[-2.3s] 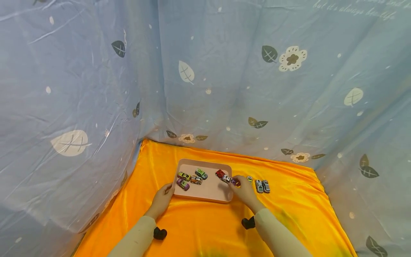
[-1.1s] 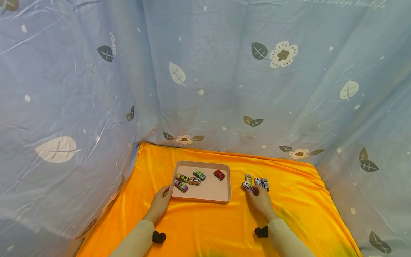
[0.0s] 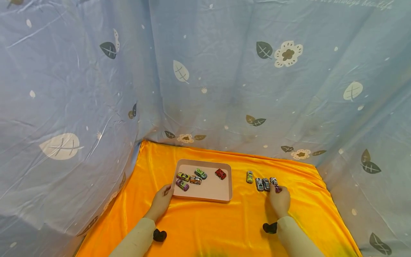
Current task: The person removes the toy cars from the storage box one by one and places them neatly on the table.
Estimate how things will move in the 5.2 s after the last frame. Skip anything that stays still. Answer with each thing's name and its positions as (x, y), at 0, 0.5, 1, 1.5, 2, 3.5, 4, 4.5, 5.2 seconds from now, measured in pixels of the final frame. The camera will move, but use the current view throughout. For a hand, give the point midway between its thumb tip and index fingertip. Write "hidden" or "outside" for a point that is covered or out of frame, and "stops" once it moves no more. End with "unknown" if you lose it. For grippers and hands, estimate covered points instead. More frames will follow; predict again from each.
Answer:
right hand: (277, 188) (277, 192) (269, 189) (269, 188) (266, 181) (213, 175) (203, 178) (199, 181) (200, 183)

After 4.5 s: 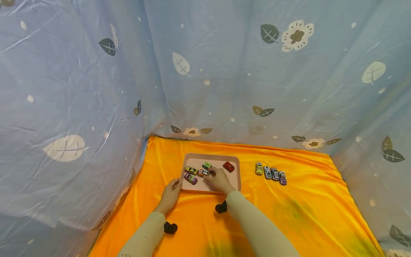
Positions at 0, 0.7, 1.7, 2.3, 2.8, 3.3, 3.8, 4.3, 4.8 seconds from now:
orange and white toy car: (204, 173) (204, 173) (204, 174) (221, 168) (253, 168) (272, 172) (285, 174) (291, 176) (290, 178)
right hand: (206, 175) (207, 177) (205, 177) (223, 173) (255, 170) (274, 174) (289, 178) (295, 181) (294, 182)

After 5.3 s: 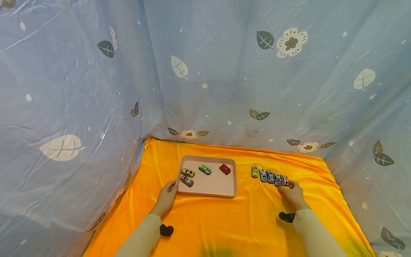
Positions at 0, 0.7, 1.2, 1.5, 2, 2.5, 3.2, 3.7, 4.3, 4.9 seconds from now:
red toy car: (225, 169) (225, 169) (225, 169) (225, 169) (225, 169) (225, 169) (225, 169) (225, 170) (225, 171) (241, 167)
right hand: (286, 186) (287, 185) (277, 170) (262, 166) (243, 165) (231, 165) (225, 168) (225, 171) (225, 173) (240, 168)

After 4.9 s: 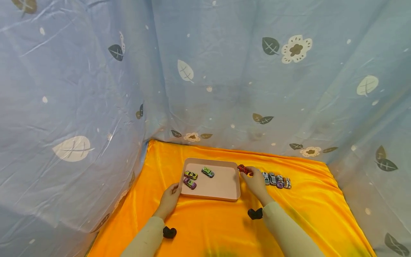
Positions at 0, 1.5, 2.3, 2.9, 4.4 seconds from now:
red toy car: (244, 170) (262, 189) (262, 189) hidden (258, 190)
right hand: (244, 171) (261, 189) (261, 190) (258, 180) (219, 175)

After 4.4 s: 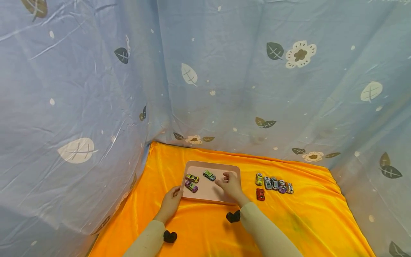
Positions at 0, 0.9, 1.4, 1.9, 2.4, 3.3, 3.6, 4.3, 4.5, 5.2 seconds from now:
green and blue toy car: (209, 176) (209, 175) (210, 176) (210, 177) (217, 182) (257, 177) (273, 184) (273, 196) stops
right hand: (221, 178) (214, 178) (213, 180) (213, 182) (221, 188) (261, 183) (276, 191) (277, 203) (275, 202) (274, 199)

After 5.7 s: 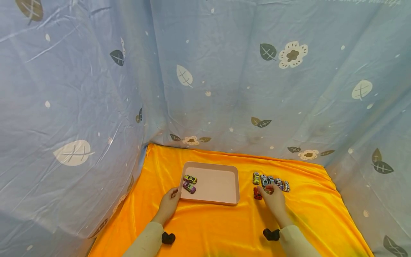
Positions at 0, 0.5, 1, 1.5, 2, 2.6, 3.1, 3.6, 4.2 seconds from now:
right hand: (263, 188) (251, 185) (241, 185) (231, 184) (227, 184) (216, 182) (211, 179) (202, 181) (196, 181)

